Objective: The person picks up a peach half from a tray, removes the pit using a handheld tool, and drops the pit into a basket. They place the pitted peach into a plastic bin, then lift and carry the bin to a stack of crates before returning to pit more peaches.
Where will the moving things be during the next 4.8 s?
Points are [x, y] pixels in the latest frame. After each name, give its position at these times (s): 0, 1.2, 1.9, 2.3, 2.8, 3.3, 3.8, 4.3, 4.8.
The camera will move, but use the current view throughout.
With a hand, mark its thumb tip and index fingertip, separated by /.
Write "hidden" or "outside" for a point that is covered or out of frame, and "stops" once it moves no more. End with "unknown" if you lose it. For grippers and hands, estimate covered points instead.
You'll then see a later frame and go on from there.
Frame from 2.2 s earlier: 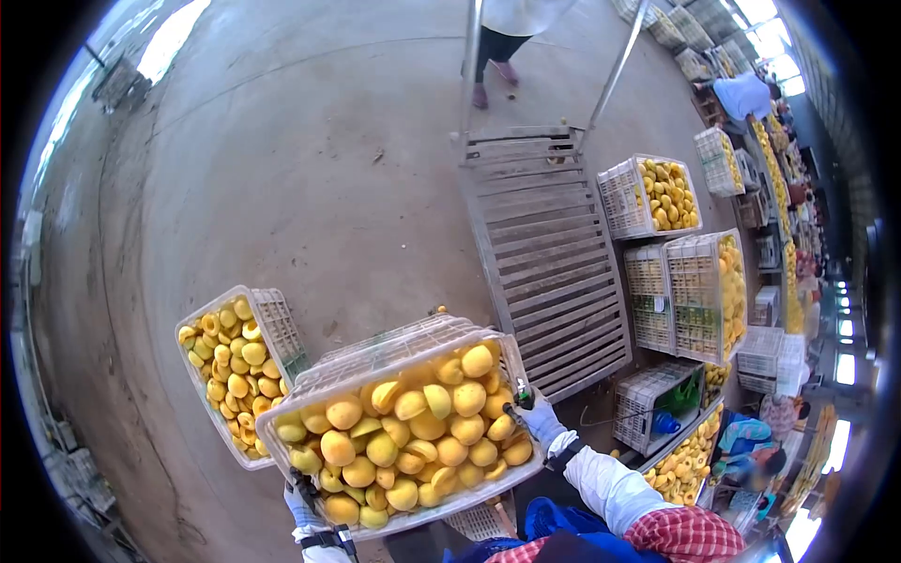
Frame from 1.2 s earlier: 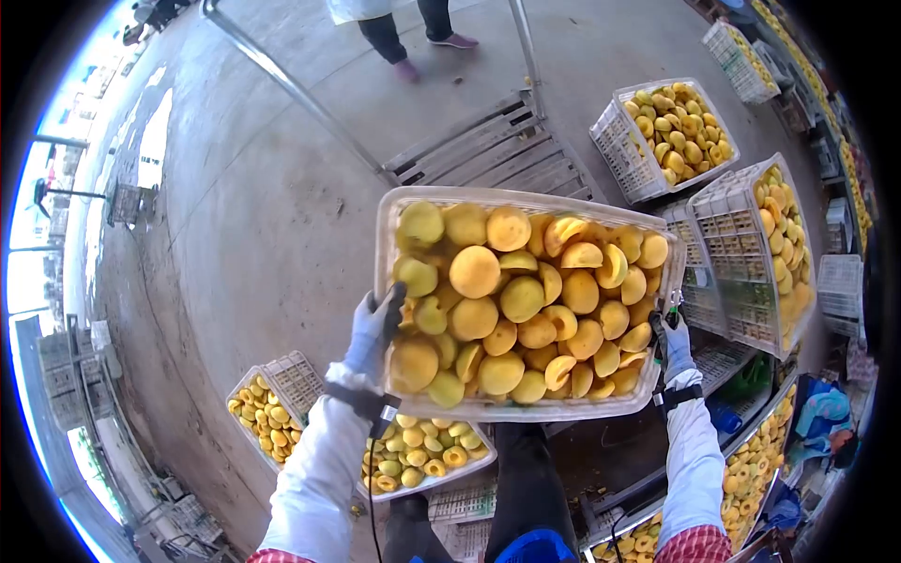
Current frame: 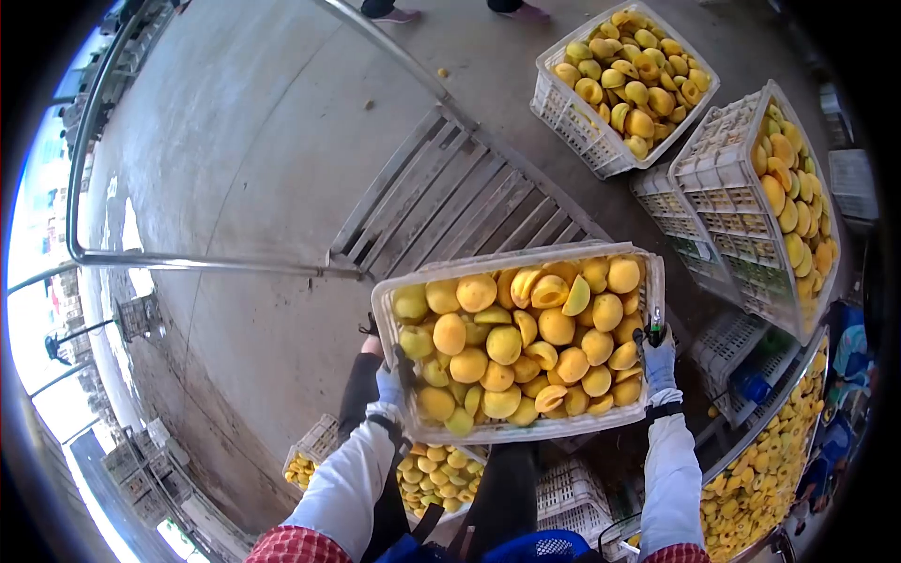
white crate of peach halves: [518, 342] [450, 244] [445, 233] stops
white crate of peach halves: [439, 479] [439, 479] [439, 479] [453, 473] [443, 476] [437, 470] [409, 444] [403, 503] outside
green-handled metal pitting tool: [656, 327] [524, 114] [474, 505] [415, 521] [390, 516] [403, 517] [424, 511] [389, 559] outside
left hand: [397, 349]/[408, 357] [338, 316]/[345, 320] [354, 330]/[380, 343] [474, 453]/[480, 445] [494, 470]/[502, 462] [478, 455]/[477, 447] [392, 391]/[391, 388] [399, 462]/[397, 453] [311, 536]/[315, 523]
right hand: [640, 332]/[652, 325] [505, 129]/[521, 106] [460, 494]/[470, 494] [415, 513]/[415, 518] [397, 509]/[393, 514] [403, 515]/[404, 523] [424, 504]/[424, 502] [397, 551]/[396, 546] outside

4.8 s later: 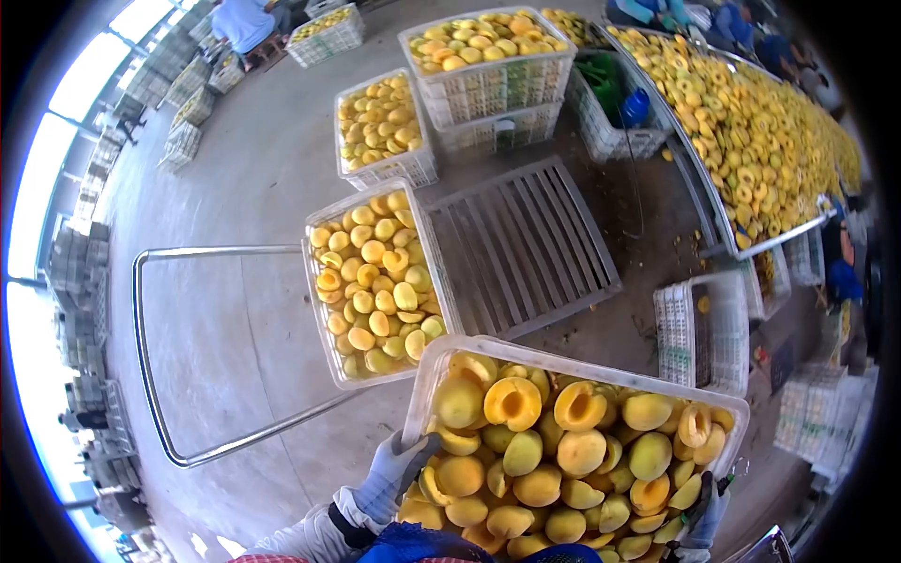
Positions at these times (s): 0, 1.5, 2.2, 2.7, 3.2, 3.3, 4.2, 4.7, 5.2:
white crate of peach halves: [570, 457] [384, 264] [380, 280] [340, 272] [341, 282] [331, 268] stops
white crate of peach halves: [583, 533] [583, 533] [583, 533] [583, 533] [583, 533] [583, 533] [583, 533] [579, 521] [579, 471]
green-handled metal pitting tool: [726, 480] hidden [294, 148] [275, 148] [616, 345] [637, 422] outside outside [592, 527]
left hand: [431, 439]/[432, 434] [334, 395]/[341, 395] [324, 403]/[330, 404] [302, 385]/[314, 384] [351, 375]/[366, 378] [369, 391]/[383, 398] [640, 516]/[648, 505] [630, 509]/[629, 500] [556, 429]/[554, 424]
right hand: [710, 471]/[706, 472] [297, 158]/[303, 153] [297, 165]/[302, 159] [274, 156]/[272, 141] [599, 351]/[612, 337] [620, 429]/[631, 423] [510, 559]/[507, 560] [519, 554]/[516, 553] [586, 522]/[589, 522]

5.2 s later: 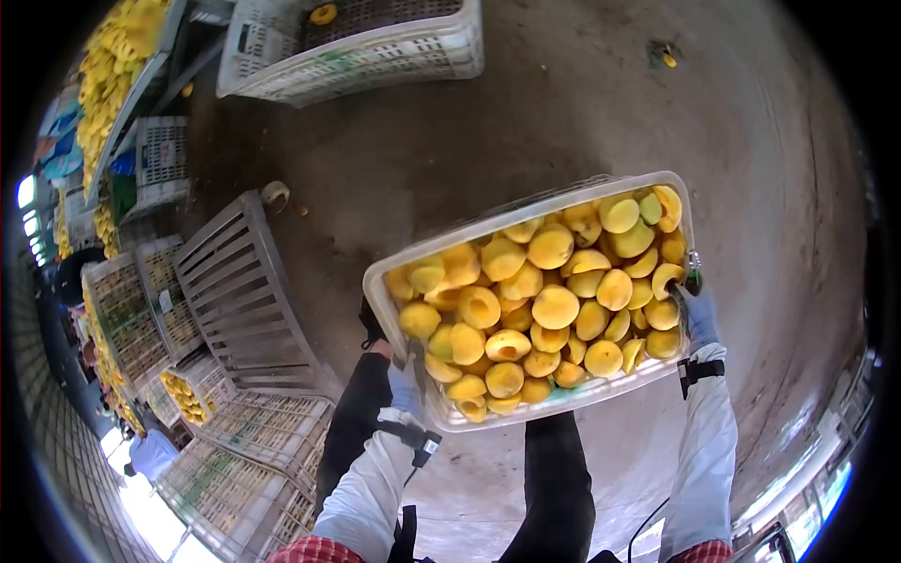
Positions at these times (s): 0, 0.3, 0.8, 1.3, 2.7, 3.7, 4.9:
white crate of peach halves: [535, 303] [506, 317] [447, 366] [160, 339] [183, 337] [183, 347] [183, 347]
green-handled metal pitting tool: [693, 274] [656, 250] [322, 231] [56, 265] [109, 283] [737, 534] hidden
left hand: [418, 344]/[417, 337] [388, 376]/[393, 371] [270, 394]/[285, 382] [174, 422]/[181, 419] [200, 424]/[213, 417] [196, 417]/[214, 419] unknown
right hand: [675, 287]/[681, 274] [635, 269]/[639, 251] [751, 464]/[764, 396] [70, 291]/[71, 271] [114, 291]/[116, 277] outside/[710, 551] unknown

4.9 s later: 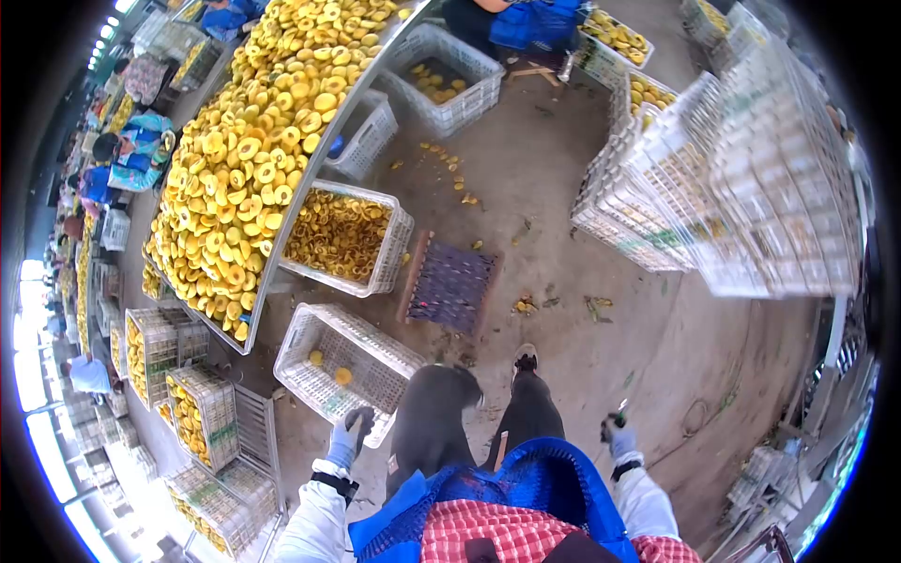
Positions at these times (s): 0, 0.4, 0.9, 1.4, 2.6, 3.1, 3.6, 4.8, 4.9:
green-handled metal pitting tool: [619, 415] [587, 255] hidden hidden [311, 203] [326, 218] [314, 181] [323, 232] [319, 240]
yellow peach half: hidden [463, 264] [463, 264] [465, 244] [308, 219] [320, 234] [325, 234] [319, 253] [317, 248]
left hand: [362, 413]/[366, 408] [316, 219]/[307, 212] [303, 195]/[294, 177] [300, 200]/[287, 183] [300, 198]/[285, 183] [323, 227]/[309, 228] [318, 236]/[324, 212] [306, 259]/[314, 254] [306, 252]/[312, 249]
right hand: [603, 423]/[606, 419] [572, 263]/[576, 258] [462, 259]/[460, 251] [463, 242]/[470, 235] [314, 214]/[307, 208] [327, 226]/[325, 224] [302, 147]/[289, 157] [328, 235]/[327, 233] [324, 239]/[322, 235]

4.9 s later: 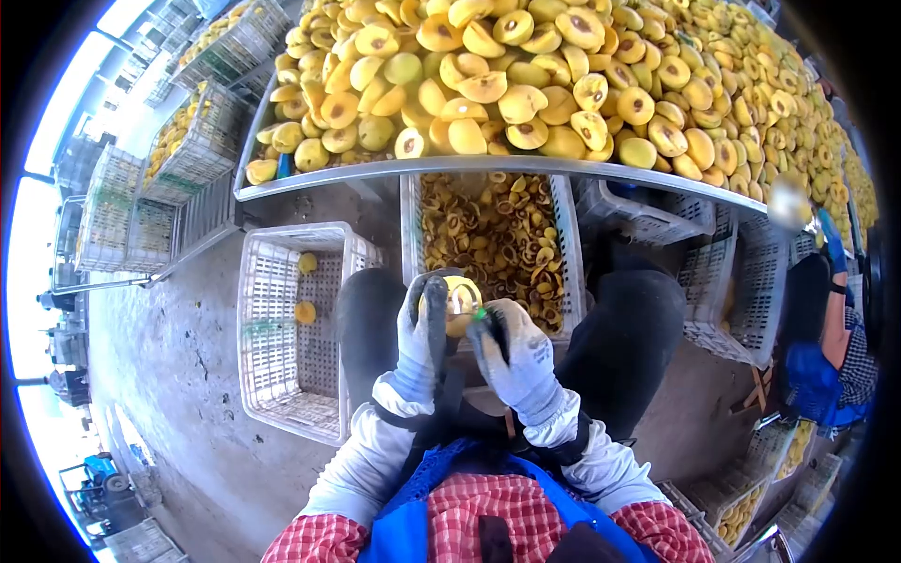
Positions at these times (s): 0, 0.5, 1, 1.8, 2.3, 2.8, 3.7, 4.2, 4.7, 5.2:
green-handled metal pitting tool: [476, 311] [481, 301] [505, 282] [459, 334] [464, 345] [489, 287] [487, 300] [491, 307] [475, 321] [473, 324]
yellow peach half: [456, 304] [467, 278] [469, 283] [433, 322] [464, 315] hidden hidden hidden hidden hidden
yellow peach half: [466, 137] [466, 137] [466, 137] [466, 137] [466, 137] [466, 137] [475, 282] [470, 291] [460, 297] [462, 307]
left hand: [435, 285]/[448, 279] [456, 265]/[462, 266] [450, 283]/[460, 273] [426, 314]/[427, 295] [446, 302]/[462, 293] [423, 185]/[392, 162] [462, 262]/[467, 253] [451, 285]/[462, 264] [471, 296]/[463, 277] [462, 294]/[463, 290]
right hand: [483, 328]/[490, 314] [480, 325]/[481, 308] [482, 306]/[490, 300] [457, 348]/[462, 340] [480, 329]/[468, 373] [503, 286]/[479, 314] [485, 315]/[493, 306] [483, 335]/[482, 317] [488, 320]/[470, 361] [482, 324]/[464, 364]

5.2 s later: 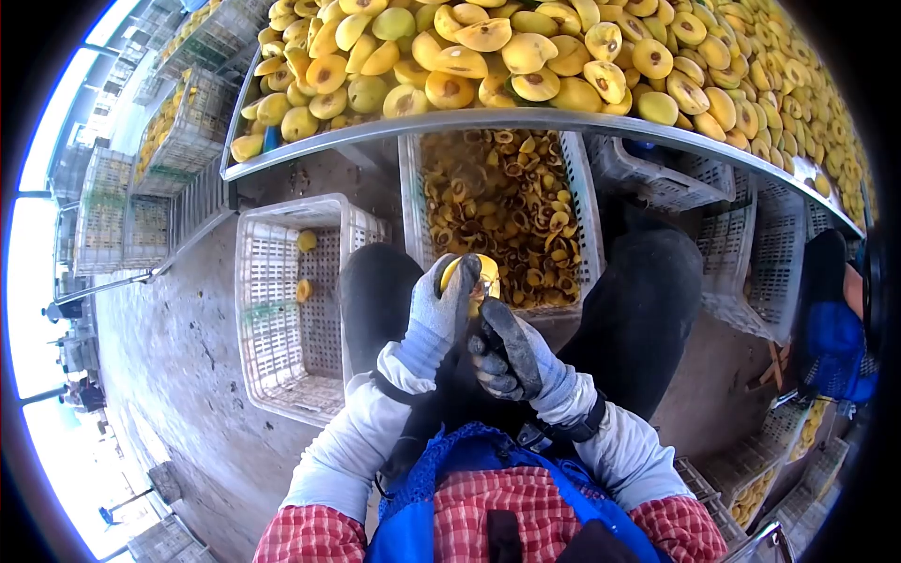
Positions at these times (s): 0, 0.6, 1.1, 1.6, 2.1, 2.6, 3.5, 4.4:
green-handled metal pitting tool: [486, 298] [507, 278] [510, 241] [530, 245] [492, 301] [505, 301] [508, 244] [503, 265]
yellow peach half: [472, 279] [313, 276] [322, 285] [329, 291] stops
yellow peach half: [449, 89] [449, 89] [462, 148] [476, 223] [477, 275] [470, 291] hidden [357, 210]
yellow peach half: [459, 62] [459, 62] [459, 62] [459, 62] [459, 62] [459, 62] [464, 73] [491, 233]
left hand: [471, 263]/[472, 260] [282, 268]/[311, 253] [480, 77]/[454, 36] [468, 199]/[466, 189] [452, 262]/[462, 244] [441, 276]/[470, 271] [460, 103]/[466, 64] [472, 225]/[477, 213]
right hand: [496, 298]/[476, 345] [522, 276]/[507, 310] [522, 257]/[494, 268] [530, 263]/[522, 256] [483, 319]/[492, 309] [522, 288]/[500, 337] [519, 255]/[498, 285] [502, 282]/[505, 269]

